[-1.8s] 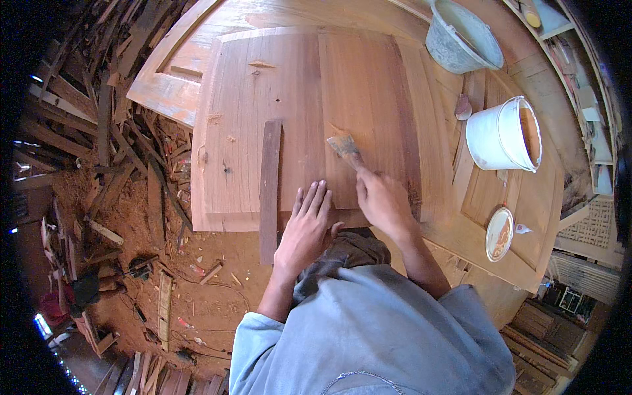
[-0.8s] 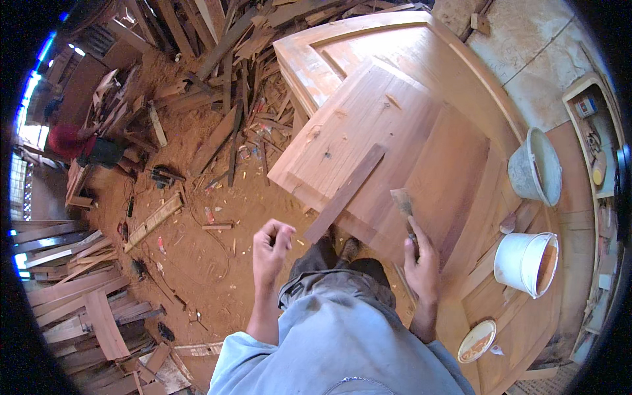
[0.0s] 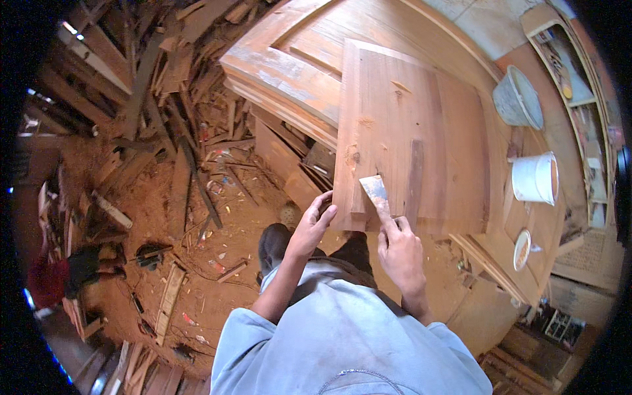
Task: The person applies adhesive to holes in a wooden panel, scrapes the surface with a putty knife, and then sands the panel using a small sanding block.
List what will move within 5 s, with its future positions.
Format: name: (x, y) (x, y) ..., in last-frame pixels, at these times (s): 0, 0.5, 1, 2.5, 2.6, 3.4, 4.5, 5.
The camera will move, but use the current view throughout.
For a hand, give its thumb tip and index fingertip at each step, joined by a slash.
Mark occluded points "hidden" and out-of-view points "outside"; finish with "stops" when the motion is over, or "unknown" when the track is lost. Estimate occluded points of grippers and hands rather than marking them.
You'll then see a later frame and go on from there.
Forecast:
putty knife: (381, 204) (365, 188) (364, 181) (352, 209) (346, 206) (343, 185) stops
left hand: (335, 207)/(334, 194) (341, 209)/(343, 196) (342, 210)/(346, 195) (332, 168)/(326, 137) (329, 158)/(319, 129) (319, 182)/(340, 191) stops
right hand: (385, 234)/(383, 209) (363, 218)/(366, 194) (364, 209)/(366, 185) (356, 236)/(364, 210) (347, 236)/(355, 211) (334, 211)/(346, 183) (338, 216)/(350, 193) (339, 210)/(348, 185)

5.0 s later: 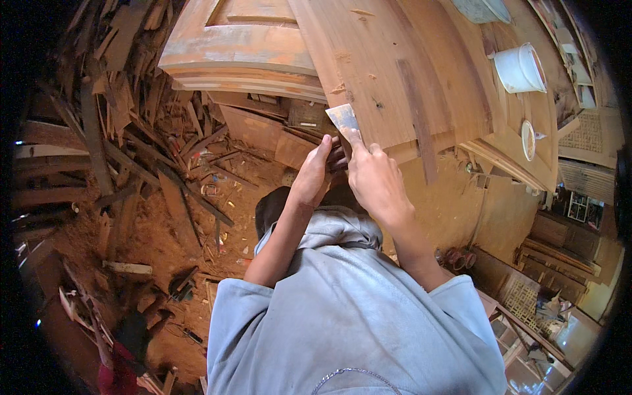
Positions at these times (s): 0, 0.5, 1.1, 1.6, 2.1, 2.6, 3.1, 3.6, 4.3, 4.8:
putty knife: (351, 132) (352, 135) (367, 138) (363, 119) (358, 108) (355, 108) (348, 118) (346, 106) (348, 109) (352, 119)
left hand: (327, 132)/(351, 135) (326, 135)/(350, 137) (361, 152)/(353, 121) (363, 138)/(356, 111) (357, 126)/(352, 99) (360, 124)/(349, 100) (342, 135)/(337, 110) (339, 130)/(339, 98) (339, 135)/(344, 104) (344, 140)/(347, 110)
right hand: (355, 154)/(354, 126) (356, 155)/(354, 128) (371, 159)/(369, 141) (368, 150)/(364, 129) (364, 140)/(360, 118) (363, 141)/(361, 116) (353, 150)/(354, 124) (348, 140)/(351, 111) (350, 147)/(354, 120) (355, 150)/(358, 126)

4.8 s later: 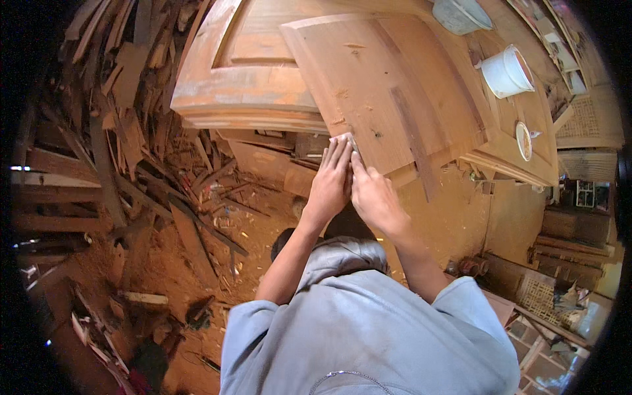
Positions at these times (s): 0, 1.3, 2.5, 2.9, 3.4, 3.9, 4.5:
putty knife: (354, 150) (371, 147) (363, 142) (429, 150) (372, 68) (369, 70) (370, 62)
left hand: (348, 170)/(348, 142) (358, 175)/(346, 159) (356, 175)/(347, 160) (354, 181)/(338, 153) (321, 169)/(306, 155) (312, 192)/(304, 181) (287, 201)/(279, 190)
right hand: (359, 178)/(359, 155) (380, 166)/(370, 147) (369, 156)/(360, 137) (426, 164)/(431, 142) (378, 76)/(374, 74) (380, 81)/(374, 76) (374, 72)/(369, 64)

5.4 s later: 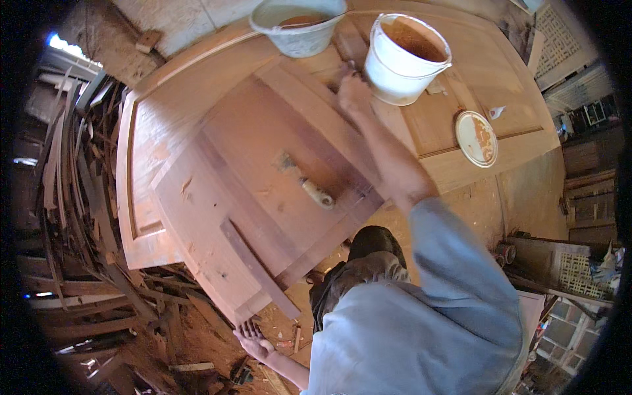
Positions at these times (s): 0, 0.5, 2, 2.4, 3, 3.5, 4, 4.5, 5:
round sanding disc: (346, 71) (318, 124) (296, 223) (291, 222) (298, 222) (298, 215) (293, 210) stops
folded reddish sandpaper piece: hidden (348, 120) (316, 127) stops
left hand: (231, 332)/(235, 322) (238, 323)/(238, 309) (242, 322)/(247, 306) (228, 323)/(236, 306) (226, 313)/(230, 301) (230, 309)/(231, 301) stops
right hand: (346, 80)/(348, 84) (320, 140)/(324, 127) (309, 203)/(307, 190) (293, 242)/(293, 207) (302, 224)/(293, 207) stops

